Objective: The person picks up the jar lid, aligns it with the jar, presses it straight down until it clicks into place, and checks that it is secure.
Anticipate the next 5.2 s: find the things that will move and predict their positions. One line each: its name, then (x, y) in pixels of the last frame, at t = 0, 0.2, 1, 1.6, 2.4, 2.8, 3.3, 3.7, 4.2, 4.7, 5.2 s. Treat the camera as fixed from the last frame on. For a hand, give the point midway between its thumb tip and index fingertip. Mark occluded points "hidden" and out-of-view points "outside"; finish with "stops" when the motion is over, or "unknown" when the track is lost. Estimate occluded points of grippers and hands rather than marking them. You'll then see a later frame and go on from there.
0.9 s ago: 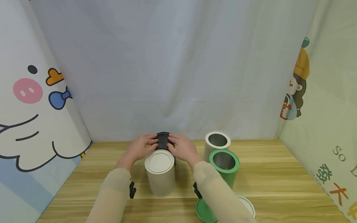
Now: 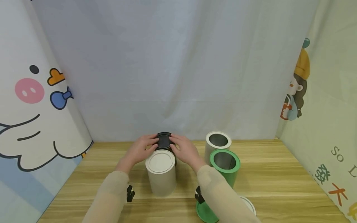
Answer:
left hand: (157, 141) (154, 142) (155, 146) (155, 145) (159, 146) (166, 151) (178, 164) (184, 171) (191, 183) (196, 193) (199, 200)
right hand: (168, 140) (169, 141) (169, 146) (170, 146) (173, 154) (177, 160) (186, 176) (195, 184) (204, 192) (207, 200) (209, 202)

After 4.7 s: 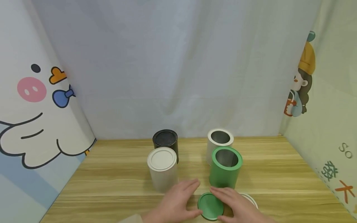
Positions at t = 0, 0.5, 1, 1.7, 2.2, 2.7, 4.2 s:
green round lid: (211, 206) (211, 206) (211, 206) (210, 208) (209, 207) (209, 203) (213, 177)
left hand: (198, 191) (201, 197) (201, 199) (201, 201) (201, 201) (200, 196) (202, 173)
right hand: (209, 198) (211, 200) (210, 201) (208, 201) (208, 201) (208, 197) (212, 173)

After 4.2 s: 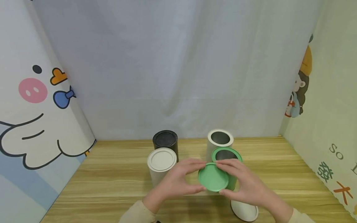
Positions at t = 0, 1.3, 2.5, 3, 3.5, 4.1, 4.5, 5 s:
green round lid: (213, 177) (226, 159) stops
left hand: (202, 173) (214, 156) stops
right hand: (212, 174) (226, 158) stops

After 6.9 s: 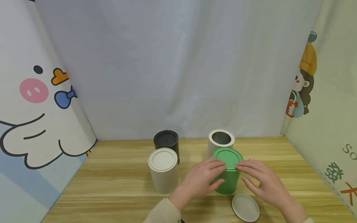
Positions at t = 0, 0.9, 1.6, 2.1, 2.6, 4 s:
left hand: (221, 170) (221, 170) (223, 175) (221, 183) (225, 195) (227, 206)
right hand: (233, 169) (232, 169) (240, 174) (242, 181) (241, 194) (237, 204)

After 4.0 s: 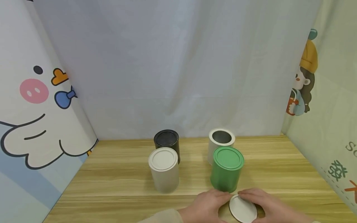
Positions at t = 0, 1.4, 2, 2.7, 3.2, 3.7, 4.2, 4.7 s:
white round lid: (243, 209) (233, 211) (232, 207) (233, 202) (234, 196) (234, 188) (231, 176) (228, 166)
left hand: (227, 205) (220, 209) (223, 204) (221, 195) (222, 190) (221, 183) (219, 174) (217, 164)
right hand: (237, 203) (230, 204) (229, 202) (230, 199) (231, 194) (232, 186) (232, 174) (229, 164)

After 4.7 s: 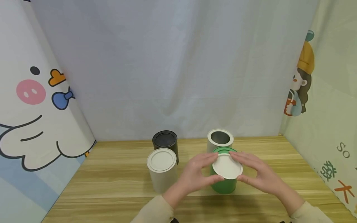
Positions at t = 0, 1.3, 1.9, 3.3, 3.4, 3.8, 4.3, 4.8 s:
white round lid: (227, 166) (223, 142) (221, 136) stops
left hand: (216, 164) (211, 140) (210, 136) (210, 135) (210, 136) (209, 139) (210, 141) (210, 142)
right hand: (228, 164) (225, 141) (223, 134) (222, 135) stops

